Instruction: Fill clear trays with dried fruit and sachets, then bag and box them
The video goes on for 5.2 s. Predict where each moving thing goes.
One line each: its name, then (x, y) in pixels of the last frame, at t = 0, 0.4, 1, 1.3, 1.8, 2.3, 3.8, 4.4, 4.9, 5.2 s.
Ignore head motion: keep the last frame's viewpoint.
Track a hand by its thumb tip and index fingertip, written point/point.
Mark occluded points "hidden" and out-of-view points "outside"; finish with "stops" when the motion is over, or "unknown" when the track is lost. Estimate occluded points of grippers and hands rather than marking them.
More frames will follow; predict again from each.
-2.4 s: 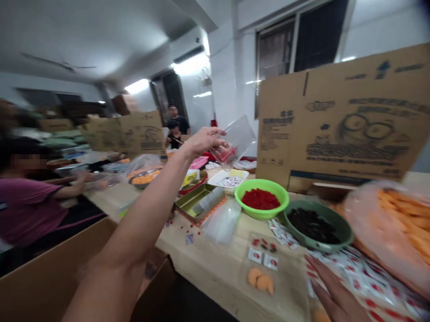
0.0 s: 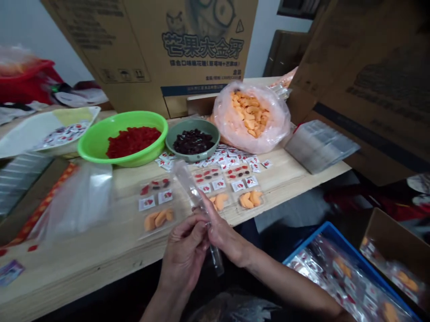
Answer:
clear plastic tray lid: (198, 215) (245, 203) (263, 189) (250, 187) (242, 187) (240, 184) (249, 190) stops
clear plastic bag: hidden hidden hidden hidden hidden hidden hidden (84, 208) (84, 214) (98, 216)
left hand: (208, 223)/(206, 222) (242, 213)/(240, 219) (248, 189)/(242, 192) (238, 193)/(235, 190) (249, 223)/(248, 199) (233, 212)/(231, 193) (187, 209)/(179, 192) (97, 230)/(101, 231) (127, 221)/(127, 221) (116, 233)/(121, 230)

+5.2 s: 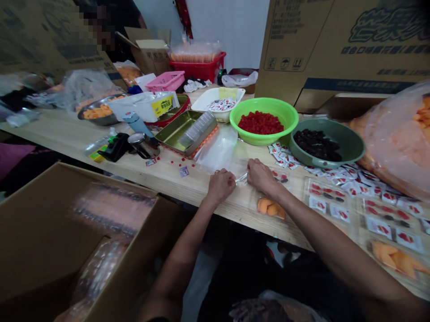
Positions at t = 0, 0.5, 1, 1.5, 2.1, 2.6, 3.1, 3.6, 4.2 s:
clear tray of dried fruit and sachets: (273, 196) (273, 196) (273, 196) (271, 190) (265, 189) (280, 193) (294, 230) (292, 220) (283, 210)
clear plastic bag: (227, 163) (235, 161) (231, 155) (244, 166) (241, 165) (241, 164) (258, 177) (260, 174) (254, 183)
left hand: (230, 180)/(233, 180) (233, 175)/(238, 181) (224, 173)/(228, 154) (248, 196)/(256, 184) (241, 194)/(249, 187) (233, 183)/(241, 172) (245, 187)/(261, 172) (253, 194)/(271, 180) (252, 194)/(259, 179)
right hand: (252, 173)/(248, 169) (258, 172)/(252, 165) (282, 169)/(283, 155) unknown

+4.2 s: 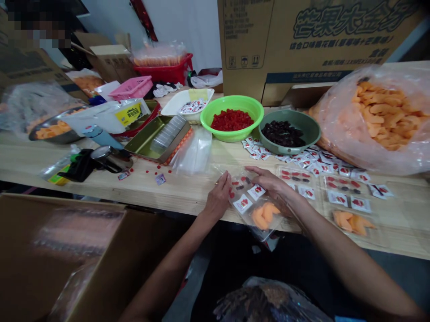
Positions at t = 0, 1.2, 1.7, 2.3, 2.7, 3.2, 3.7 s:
clear tray of dried fruit and sachets: (254, 201) (255, 196) (256, 209) (256, 202) (249, 199) (245, 199) (240, 179)
clear plastic bag: (229, 180) (219, 165) (222, 167) (226, 171) (229, 177) (234, 182) (241, 178)
left hand: (229, 191)/(233, 175) (212, 186)/(222, 169) (211, 189)/(228, 171) (213, 194)/(238, 178) (226, 210)/(241, 183) (256, 232)/(251, 208) (237, 201)/(240, 194)
right hand: (250, 183)/(244, 168) (249, 181)/(244, 173) (246, 185)/(244, 166) (251, 180)/(244, 162) (250, 179)/(253, 173) (246, 184)/(242, 181) (253, 210)/(241, 211)

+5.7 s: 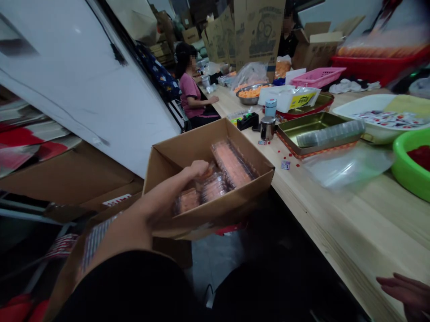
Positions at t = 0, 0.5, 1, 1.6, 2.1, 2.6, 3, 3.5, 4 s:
clear plastic bag: hidden hidden hidden hidden hidden (345, 163) (363, 182) (373, 189) (373, 206)

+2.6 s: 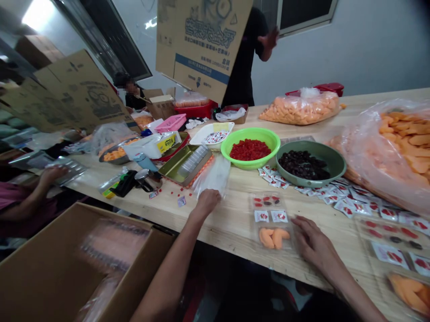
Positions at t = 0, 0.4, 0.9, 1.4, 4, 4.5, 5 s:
clear plastic bag: (214, 179) (225, 185) (228, 189) (235, 198) hidden hidden (240, 205)
left hand: (217, 196)/(217, 199) (239, 202)/(235, 201) (242, 208)/(239, 210) (238, 208)/(240, 207) (172, 161)/(172, 163) (172, 157)/(171, 157) (261, 190)/(251, 185)
right hand: (300, 233)/(291, 221) (285, 220)/(275, 201) (247, 207)/(238, 197) (256, 197)/(252, 197) unknown

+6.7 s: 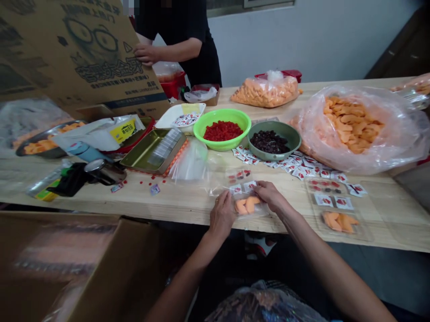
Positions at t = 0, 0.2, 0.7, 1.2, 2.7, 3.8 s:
clear tray of dried fruit and sachets: (245, 193) (244, 192) (273, 231) (268, 220) (263, 207) (266, 224)
clear plastic bag: (222, 182) (221, 179) (232, 180) (235, 180) (231, 181) (214, 177)
left hand: (227, 204)/(232, 192) (223, 201)/(230, 189) (226, 189)/(234, 178) (232, 201)/(244, 186) (246, 207)/(247, 193) (208, 183)/(211, 182)
right hand: (251, 188)/(248, 186) (250, 187)/(252, 184) (279, 213)/(271, 204) (274, 208)/(268, 200) (266, 195)/(263, 190) (260, 203)/(254, 196)

